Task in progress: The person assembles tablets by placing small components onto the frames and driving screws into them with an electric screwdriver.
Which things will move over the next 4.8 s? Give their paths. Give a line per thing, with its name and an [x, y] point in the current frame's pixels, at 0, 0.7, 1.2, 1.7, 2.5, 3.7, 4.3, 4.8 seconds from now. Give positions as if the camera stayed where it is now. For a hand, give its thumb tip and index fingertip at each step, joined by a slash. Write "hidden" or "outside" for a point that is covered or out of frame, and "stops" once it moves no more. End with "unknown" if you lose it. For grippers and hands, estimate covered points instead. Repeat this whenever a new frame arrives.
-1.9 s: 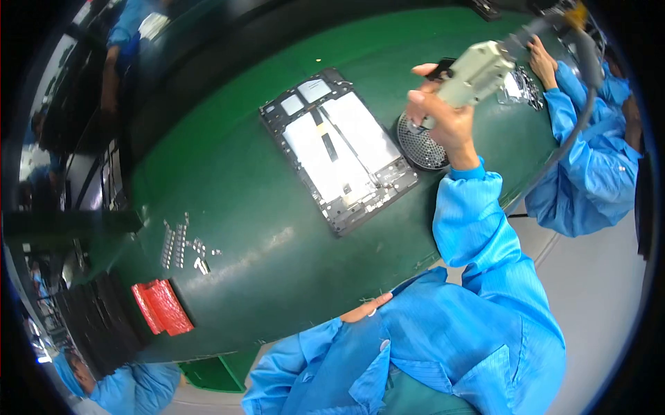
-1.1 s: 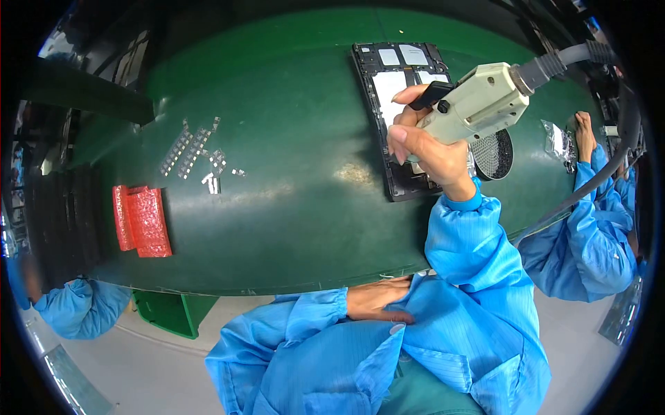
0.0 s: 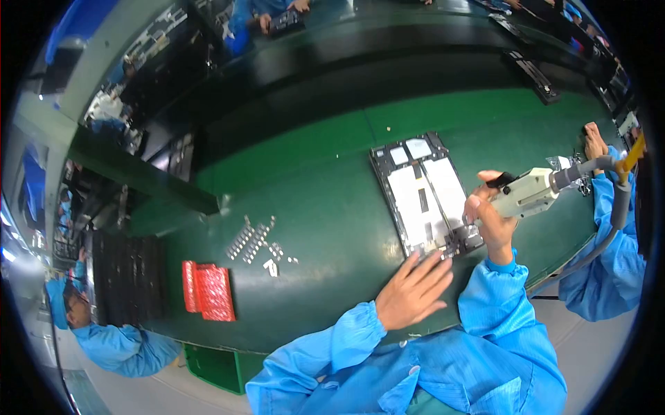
pale green electric screwdriver: [525, 195] [475, 204] [472, 207] [443, 209] [444, 200] stops
open black tablet frame with silver batteries: [426, 197] [495, 61] stops
left hand: [442, 302]/[448, 276] [408, 181]/[407, 159] [446, 243]/[454, 225] [440, 236]/[440, 223] stops
right hand: [472, 199]/[481, 172] [453, 222]/[455, 196] [457, 231]/[454, 190] [430, 226]/[430, 206] stops

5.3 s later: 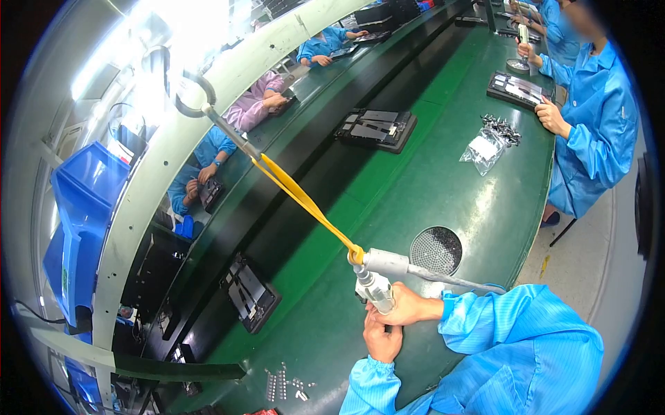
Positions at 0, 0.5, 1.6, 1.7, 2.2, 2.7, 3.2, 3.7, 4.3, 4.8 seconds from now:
pale green electric screwdriver: [376, 292] [375, 295] [383, 293] [386, 289] [385, 275] [380, 291] [382, 287] [384, 286] [385, 291] [389, 290]
right hand: [376, 317]/[371, 306] [375, 319]/[370, 308] [379, 324]/[364, 296] [382, 319]/[366, 288] [378, 299]/[372, 283] [374, 319]/[368, 302] [376, 319]/[365, 294] [374, 320]/[360, 296] [378, 326]/[365, 303] [376, 324]/[366, 298]

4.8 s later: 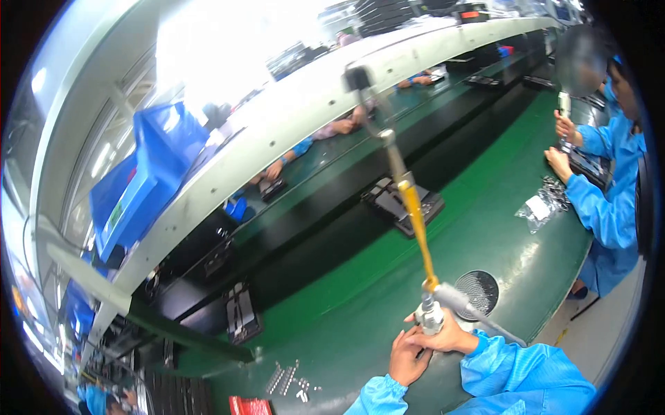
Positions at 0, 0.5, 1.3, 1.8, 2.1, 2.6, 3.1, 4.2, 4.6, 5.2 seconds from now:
pale green electric screwdriver: [430, 316] [436, 314] [440, 301] [442, 303] [440, 302] [439, 307] [436, 307] [426, 309] [446, 303] [480, 246]
open black tablet frame with silver batteries: [402, 203] [402, 203] [402, 203] [402, 203] [402, 203] [402, 203] [402, 203] [363, 271] [399, 352] [402, 348]
left hand: [432, 347]/[430, 337] [428, 349]/[427, 338] [428, 349]/[429, 342] [429, 347]/[430, 340] [429, 347]/[432, 342] [428, 349]/[428, 342] [430, 348]/[431, 336] [372, 313]/[372, 291] [420, 402]/[405, 378] [422, 398]/[414, 383]
right hand: [410, 345]/[408, 319] [410, 338]/[411, 316] [415, 326]/[415, 304] [417, 319]/[420, 299] [415, 320]/[417, 301] [412, 328]/[416, 307] [412, 330]/[415, 309] [420, 327]/[427, 316] [423, 329]/[419, 308] [449, 270]/[455, 257]

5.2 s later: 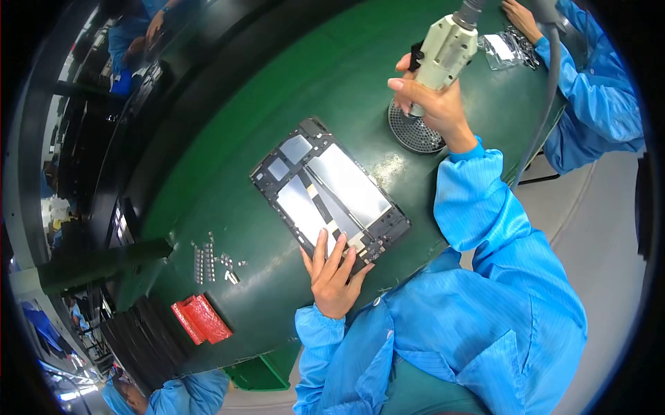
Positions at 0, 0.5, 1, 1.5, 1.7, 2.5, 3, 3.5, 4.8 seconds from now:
pale green electric screwdriver: [444, 54] [433, 65] [432, 68] [457, 88] [457, 87] [452, 87] [449, 88] [449, 90] [292, 147]
open black tablet frame with silver batteries: [329, 197] [331, 198] [330, 192] [327, 189] [323, 189] [328, 190] [328, 190] [328, 190] [324, 155]
small metal bracket: hidden hidden hidden hidden hidden [251, 263] [318, 241] [321, 245] hidden
left hand: [368, 268]/[354, 250] [367, 268]/[347, 253] [391, 261]/[375, 237] [402, 229]/[384, 198] [388, 248]/[364, 215] [250, 271]/[247, 262] [316, 245]/[313, 239] [319, 246]/[310, 237] [351, 232]/[321, 203]
right hand: [392, 81]/[400, 65] [387, 97]/[391, 74] [385, 98]/[389, 72] [399, 111]/[405, 81] [402, 108]/[404, 79] [399, 110]/[399, 80] [393, 114]/[395, 84] [394, 114]/[394, 85] [267, 200]/[255, 174]

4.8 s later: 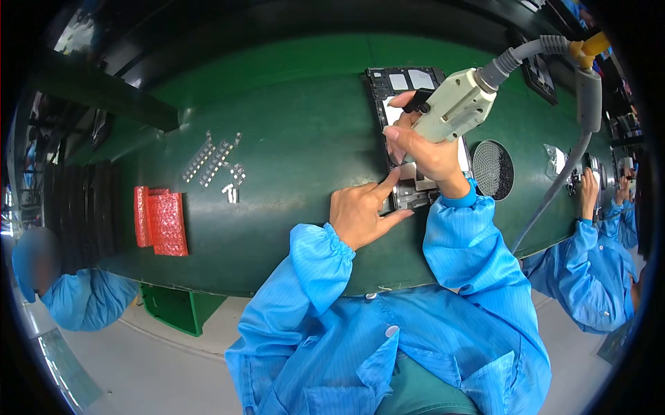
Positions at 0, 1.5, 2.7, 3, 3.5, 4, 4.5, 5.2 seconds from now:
pale green electric screwdriver: [454, 108] [432, 126] [527, 134] [554, 167] [557, 176] [564, 181] [546, 173] [540, 162]
left hand: [406, 214]/[398, 171] [234, 177]/[231, 171] [334, 156]/[333, 145] [334, 151]/[328, 145] [329, 146]/[323, 141] unknown
right hand: [388, 131]/[391, 101] [384, 144]/[389, 119] [498, 157]/[508, 113] [533, 176]/[542, 144] [533, 185]/[544, 157] [524, 181]/[533, 152] [502, 177]/[508, 144] [518, 179]/[525, 149]

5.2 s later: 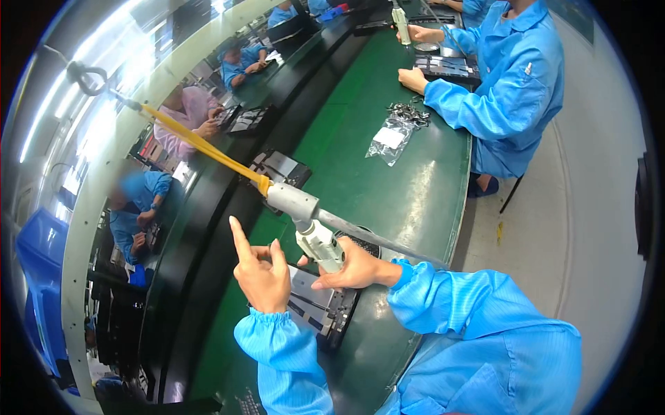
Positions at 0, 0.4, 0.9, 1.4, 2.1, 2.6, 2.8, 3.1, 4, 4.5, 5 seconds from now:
pale green electric screwdriver: [320, 246] [314, 225] [337, 132] [321, 224] [310, 250] [302, 267] [313, 243] [316, 229] [303, 218] [316, 215] [314, 226]
small metal bracket: hidden hidden hidden hidden hidden hidden hidden hidden hidden [316, 362] [298, 357]
left hand: [275, 245]/[232, 219] [284, 353]/[280, 353] [290, 369]/[286, 370] [291, 362]/[287, 361] [295, 373]/[295, 373] [301, 367]/[296, 367] [295, 369]/[292, 369] [297, 347]/[294, 347] [325, 353]/[321, 354] [309, 362]/[306, 358] [297, 359]/[298, 359]
right hand: [315, 288]/[302, 262] [313, 271]/[304, 225] [291, 200]/[296, 168] [310, 264]/[302, 244] [294, 290]/[285, 273] [293, 297]/[287, 273] [298, 279]/[295, 262] [302, 266]/[300, 253] [296, 253]/[293, 244] [300, 248]/[294, 227] [300, 256]/[293, 235]

